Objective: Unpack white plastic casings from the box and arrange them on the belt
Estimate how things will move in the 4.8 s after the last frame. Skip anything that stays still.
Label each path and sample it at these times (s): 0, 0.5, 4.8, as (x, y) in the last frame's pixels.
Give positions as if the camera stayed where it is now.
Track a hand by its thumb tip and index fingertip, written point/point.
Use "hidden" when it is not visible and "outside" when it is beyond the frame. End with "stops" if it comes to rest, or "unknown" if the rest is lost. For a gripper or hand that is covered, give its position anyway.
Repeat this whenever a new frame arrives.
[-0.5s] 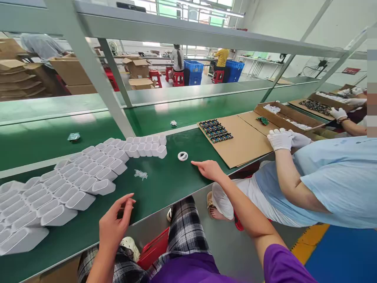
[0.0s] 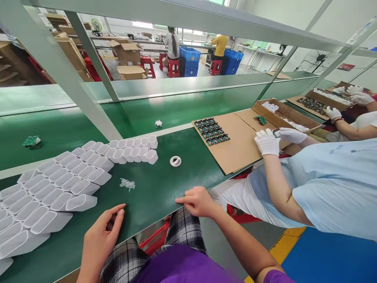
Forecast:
right hand: (186, 194)/(177, 194) (211, 184)/(203, 180) unknown

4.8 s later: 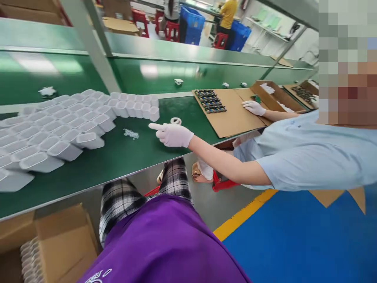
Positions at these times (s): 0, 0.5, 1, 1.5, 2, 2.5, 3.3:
white plastic casing: (90, 141) (90, 141) (90, 141) (90, 141) (88, 156) (83, 162) (128, 138)

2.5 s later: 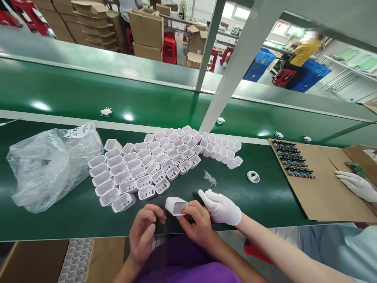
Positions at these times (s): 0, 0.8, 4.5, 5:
white plastic casing: (176, 206) (235, 210) hidden hidden
white plastic casing: (128, 149) (128, 149) (128, 149) (109, 137)
left hand: (155, 223)/(155, 224) (240, 216)/(233, 201) (119, 144)/(118, 144) (105, 131)/(107, 131)
right hand: (180, 214)/(179, 215) (257, 223)/(264, 203) unknown

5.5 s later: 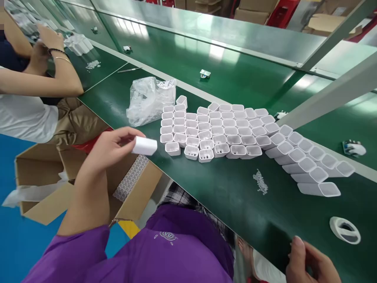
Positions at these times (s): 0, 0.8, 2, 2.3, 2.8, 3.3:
white plastic casing: (145, 145) (176, 169) (221, 194) (219, 194) (215, 190) (215, 188)
white plastic casing: hidden (178, 138) (223, 181) (220, 181) (217, 178) (218, 177)
white plastic casing: hidden hidden hidden hidden (204, 127) (230, 163)
left hand: (138, 140)/(142, 140) (181, 176)/(181, 161) (210, 194)/(223, 174) (210, 194)/(222, 172) (208, 193)/(219, 170) (209, 190)/(220, 168)
right hand: (292, 236)/(292, 234) (181, 138)/(181, 142) (237, 196)/(231, 183) (241, 168)/(234, 159) (201, 138)/(203, 142) (236, 163)/(233, 163)

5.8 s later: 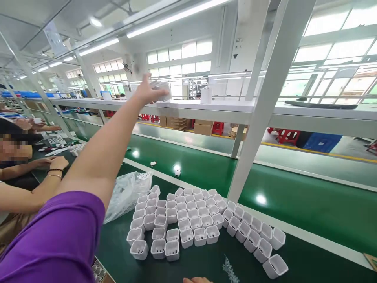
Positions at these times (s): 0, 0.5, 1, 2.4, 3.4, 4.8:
white plastic casing: hidden hidden hidden (147, 221) (141, 221) (164, 279)

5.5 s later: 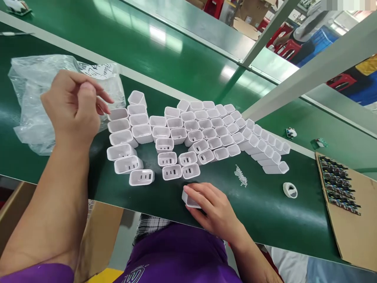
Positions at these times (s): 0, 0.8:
left hand: (92, 83)/(106, 90) (103, 87)/(110, 93)
right hand: (190, 205)/(183, 190) (200, 138)/(195, 135)

